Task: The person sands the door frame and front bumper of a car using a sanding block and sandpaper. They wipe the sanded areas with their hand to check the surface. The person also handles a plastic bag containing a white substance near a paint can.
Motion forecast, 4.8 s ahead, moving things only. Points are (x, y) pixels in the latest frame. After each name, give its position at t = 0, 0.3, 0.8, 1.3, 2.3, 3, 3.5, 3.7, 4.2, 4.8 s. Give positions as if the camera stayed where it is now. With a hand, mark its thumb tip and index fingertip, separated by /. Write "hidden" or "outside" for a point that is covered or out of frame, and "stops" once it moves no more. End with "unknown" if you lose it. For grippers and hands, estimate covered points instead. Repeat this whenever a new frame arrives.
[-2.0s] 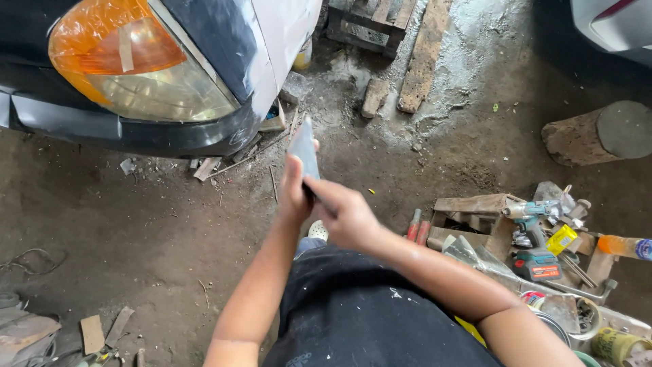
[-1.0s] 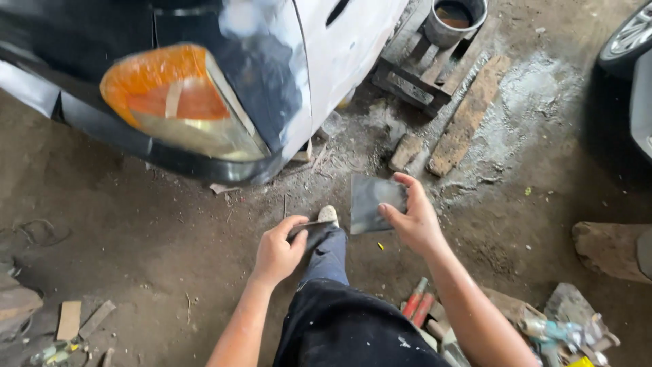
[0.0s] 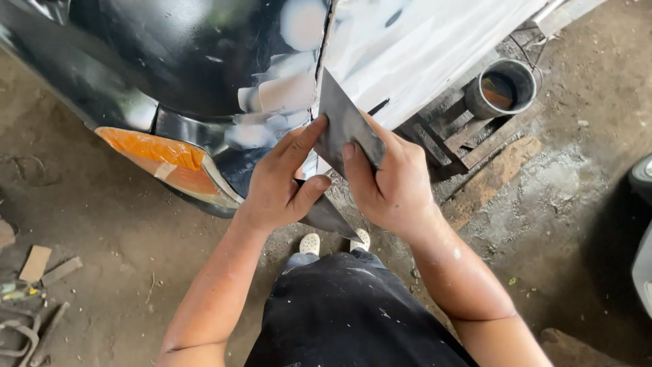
metal putty spreader: (345, 127) (342, 126) (349, 124) (343, 125) (338, 127) (334, 129) (330, 124) (333, 146) (336, 129) (323, 120)
metal putty spreader: (328, 217) (334, 213) (341, 218) (342, 214) (344, 216) (342, 218) (348, 216) (343, 229) (338, 207) (332, 210)
left hand: (330, 180)/(319, 117) (331, 178)/(316, 117) (343, 190)/(323, 123) (343, 186)/(318, 121) (343, 186)/(315, 126) (341, 185)/(314, 130) (342, 183)/(315, 132) (341, 197)/(324, 154) (325, 172)/(309, 121) (326, 161)/(300, 110)
right hand: (351, 145)/(348, 105) (348, 140)/(344, 107) (360, 135)/(349, 114) (350, 131)/(339, 109) (346, 137)/(335, 113) (341, 140)/(334, 117) (331, 136)/(322, 122) (338, 157)/(335, 150) (344, 145)/(335, 108) (330, 141)/(326, 100)

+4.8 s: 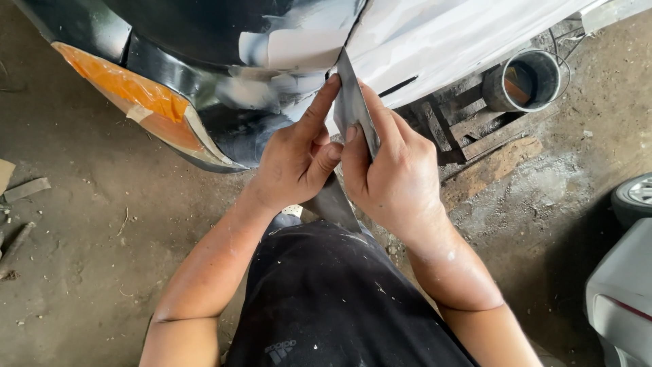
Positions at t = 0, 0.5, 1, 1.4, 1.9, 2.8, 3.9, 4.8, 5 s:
metal putty spreader: (352, 104) (352, 104) (354, 101) (353, 93) (351, 83) (342, 102) (346, 110) (342, 95) (341, 93)
metal putty spreader: (334, 204) (332, 206) (329, 209) (330, 208) (339, 203) (337, 219) (321, 212) stops
left hand: (342, 150)/(327, 80) (347, 152)/(328, 78) (344, 148)/(327, 78) (344, 146)/(328, 76) (342, 131)/(321, 69) (322, 139)/(315, 82) (335, 158)/(325, 94) (334, 146)/(320, 84) (333, 144)/(320, 85)
right hand: (354, 130)/(363, 81) (356, 129)/(364, 82) (355, 123)/(362, 81) (357, 117)/(363, 76) (358, 103)/(363, 68) (337, 133)/(360, 69) (350, 136)/(360, 87) (346, 123)/(356, 80) (346, 117)/(356, 77)

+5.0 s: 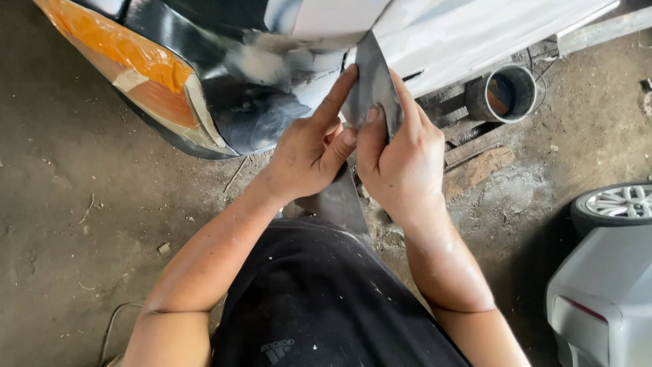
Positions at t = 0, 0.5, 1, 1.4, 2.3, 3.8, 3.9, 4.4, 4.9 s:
metal putty spreader: (374, 85) (365, 78) (376, 88) (371, 88) (422, 103) (356, 45) (358, 43) (362, 45) (325, 45)
metal putty spreader: (339, 204) (341, 201) (341, 210) (338, 213) (334, 215) (353, 195) (354, 195) (353, 193) (361, 191)
left hand: (357, 138)/(344, 72) (355, 129)/(339, 65) (359, 139)/(345, 70) (359, 142)/(345, 73) (360, 157)/(343, 164) (362, 125)/(319, 58) (363, 124)/(321, 57) (368, 125)/(324, 57) (371, 123)/(329, 55)
right hand: (376, 111)/(392, 69) (368, 103)/(383, 61) (374, 107)/(389, 69) (374, 108)/(386, 66) (452, 124)/(462, 92) (418, 25)/(398, 36) (419, 30)/(404, 32) (438, 38)/(403, 45) (375, 16)/(360, 34)

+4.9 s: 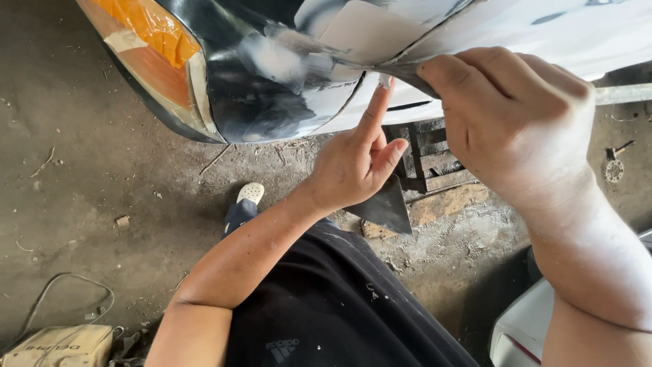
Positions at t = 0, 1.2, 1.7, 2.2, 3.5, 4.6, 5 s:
metal putty spreader: (407, 75) (432, 77) (548, 163) (412, 294) (438, 365) outside (354, 309)
metal putty spreader: (386, 208) (384, 199) (393, 231) (401, 292) outside (299, 241) (268, 219)
left hand: (405, 148)/(382, 80) (403, 150)/(397, 98) (428, 191)/(423, 172) (441, 287)/(422, 284) outside (293, 276)/(278, 241) (274, 242)/(254, 230)
right hand: (463, 62)/(442, 74) (481, 60)/(467, 73) (591, 181)/(597, 153) (419, 308)/(418, 297) outside outside (359, 319)/(361, 308)

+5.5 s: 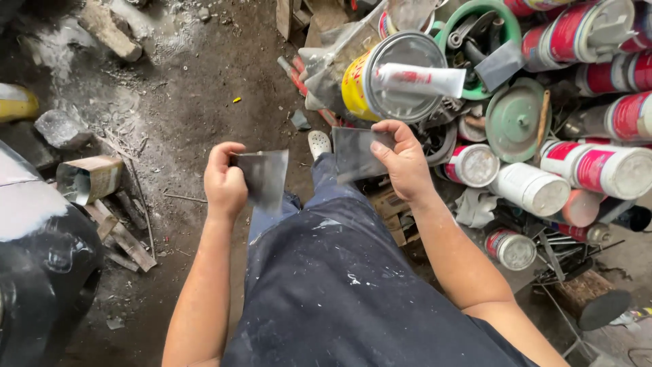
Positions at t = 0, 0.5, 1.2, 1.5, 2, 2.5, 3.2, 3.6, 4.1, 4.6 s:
metal putty spreader: (360, 154) (354, 166) (347, 172) (345, 174) (341, 179) (345, 53) (369, 112) (405, 125) (443, 127) (424, 104)
metal putty spreader: (263, 177) (214, 163) (297, 289) (282, 277) (243, 244) (264, 215) (333, 161) (350, 159) (395, 158) (250, 208)
round metal can lid: (404, 77) (404, 77) (404, 77) (404, 77) (404, 77) (404, 77) (346, 67) (393, 60) (434, 80) (423, 112)
white and red hardener tube: (420, 79) (420, 79) (420, 79) (420, 79) (420, 79) (389, 68) (349, 53) (406, 46) (443, 60) (430, 114)
left hand: (236, 167)/(240, 148) (209, 119)/(236, 112) (297, 267)/(292, 278) (292, 269)/(307, 289) (253, 194)/(259, 191) (283, 165)/(291, 165) (336, 117)/(330, 110) (360, 112)/(347, 90) (417, 123)/(398, 108) (243, 182)/(236, 194)
right hand: (373, 145)/(375, 127) (375, 158)/(374, 139) (403, 275)/(390, 269) (427, 269)/(416, 258) (364, 171)/(356, 156) (373, 50)/(379, 21) (354, 91)/(362, 69) (399, 99)/(413, 80) (436, 93)/(452, 83) (439, 101)/(441, 86)

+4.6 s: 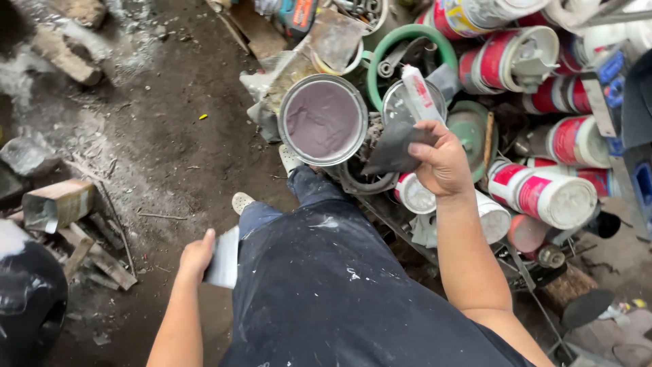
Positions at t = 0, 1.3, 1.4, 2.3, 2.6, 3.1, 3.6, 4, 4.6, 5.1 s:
metal putty spreader: (397, 149) (359, 188) (345, 187) (315, 191) (329, 154) (317, 151) (332, 176) (330, 185) (349, 158) (301, 188)
metal putty spreader: (223, 258) (246, 204) (226, 183) (279, 173) (259, 170) (226, 155) (279, 147) (301, 159) (286, 169) (265, 168)
left hand: (212, 232)/(208, 243) (221, 200)/(231, 181) (200, 189)/(211, 166) (264, 171)/(274, 154) (233, 166)/(247, 148) (198, 169)/(215, 146) (260, 138)/(269, 131) (285, 153)/(297, 140) (267, 167)/(276, 149) (253, 182)/(248, 161)
right hand: (415, 146)/(416, 125) (372, 202)/(364, 185) (358, 197)/(349, 184) (322, 217)/(315, 214) (350, 181)/(329, 172) (331, 158)/(318, 153) (354, 193)/(338, 182) (328, 212)/(325, 207) (348, 190)/(339, 172) (325, 219)/(301, 210)

